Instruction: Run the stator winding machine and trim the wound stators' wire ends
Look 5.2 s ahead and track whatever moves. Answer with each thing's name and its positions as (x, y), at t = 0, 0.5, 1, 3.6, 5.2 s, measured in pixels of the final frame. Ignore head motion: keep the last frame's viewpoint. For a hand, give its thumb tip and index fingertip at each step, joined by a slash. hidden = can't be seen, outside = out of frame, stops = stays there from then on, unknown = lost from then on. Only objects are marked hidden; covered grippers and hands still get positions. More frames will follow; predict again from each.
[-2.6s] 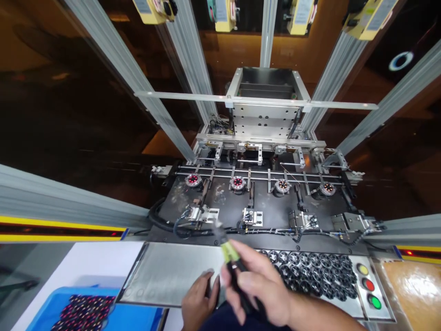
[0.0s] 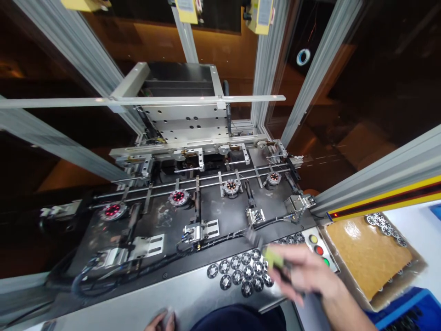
green-handled wire cutters: (272, 259) (168, 315) (177, 303) stops
red-wire wound stator: (112, 211) (112, 211) (112, 211) outside (117, 327)
red-wire wound stator: (179, 197) (179, 197) (179, 197) (132, 316) (134, 316)
right hand: (283, 263)/(261, 246) outside/(155, 324) (180, 303)/(160, 282) outside (273, 182)/(271, 175)

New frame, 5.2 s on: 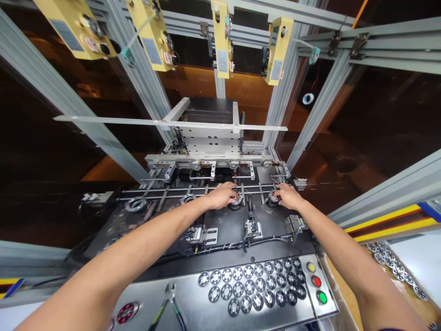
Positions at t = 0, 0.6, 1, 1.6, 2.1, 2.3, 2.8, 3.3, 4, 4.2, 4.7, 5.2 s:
copper-wire wound stator: (234, 198) (172, 258) outside outside outside stops
copper-wire wound stator: (274, 197) (274, 196) (250, 218) (195, 269) outside stops
dark unwound stator core: (214, 294) (214, 294) (214, 294) (211, 297) (208, 299) (207, 299) outside outside outside (110, 203) (128, 201) (140, 200)
left hand: (236, 200)/(239, 193) (165, 274)/(179, 265) outside outside outside outside outside outside outside outside outside/(59, 327) outside/(61, 327)

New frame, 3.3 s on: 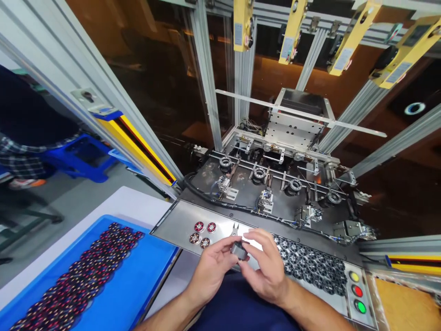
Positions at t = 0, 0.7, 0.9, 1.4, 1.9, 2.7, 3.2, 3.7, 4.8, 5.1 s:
dark unwound stator core: (239, 250) (217, 212) (222, 155) (223, 158) (224, 161) (225, 161) (223, 159) hidden (227, 162) (227, 162)
dark unwound stator core: (277, 267) (277, 267) (277, 267) (277, 267) (277, 267) (277, 267) (277, 267) (277, 267) (258, 261) (254, 269)
left hand: (237, 257)/(242, 240) (200, 235)/(203, 222) (178, 220)/(178, 216) (185, 223)/(182, 217) (185, 225)/(183, 218) (185, 223)/(184, 219) (167, 240)/(167, 233) (219, 256)/(223, 247) (260, 267)/(257, 257) (255, 277)/(259, 259)
right hand: (246, 260)/(242, 246) (220, 210)/(220, 220) (221, 160)/(221, 164) unknown

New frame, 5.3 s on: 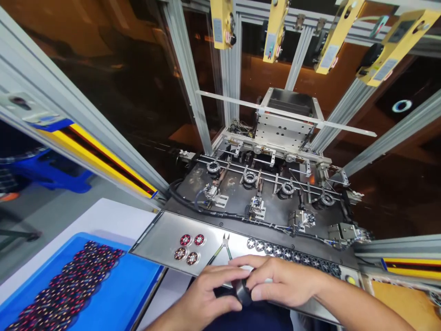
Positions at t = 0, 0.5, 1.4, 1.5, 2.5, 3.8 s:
dark unwound stator core: (243, 291) (249, 175) (249, 176) (248, 175) (251, 178) (251, 178)
dark unwound stator core: (267, 260) (267, 260) (254, 266) (245, 254) (256, 330) (287, 188)
dark unwound stator core: (282, 278) (282, 278) (282, 278) (282, 278) hidden (270, 275)
left hand: (240, 302)/(246, 269) (254, 286)/(263, 268) (255, 274)/(255, 267) (245, 261)/(246, 251) outside/(257, 319) (270, 285)/(270, 282)
right hand: (255, 296)/(253, 310) (245, 178)/(244, 174) (244, 177)/(245, 174) (245, 175)/(245, 170) outside (283, 192)/(283, 190)

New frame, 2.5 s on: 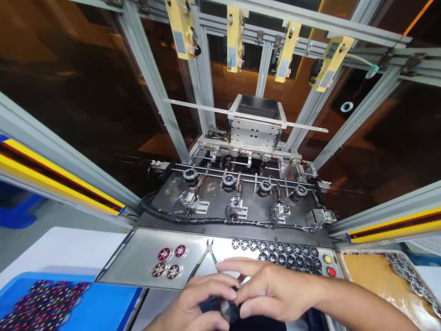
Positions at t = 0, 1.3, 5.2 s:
dark unwound stator core: (229, 308) (264, 184) (266, 185)
left hand: (228, 328)/(234, 302) (257, 278)/(256, 275) unknown
right hand: (241, 325)/outside (262, 188)/(262, 187) (293, 195)/(276, 187)

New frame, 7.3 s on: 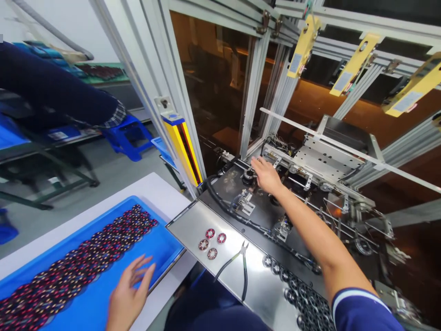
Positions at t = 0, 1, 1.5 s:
left hand: (155, 265)/(148, 255) (211, 224)/(207, 225) (208, 233)/(205, 225)
right hand: (259, 179)/(251, 165) outside outside

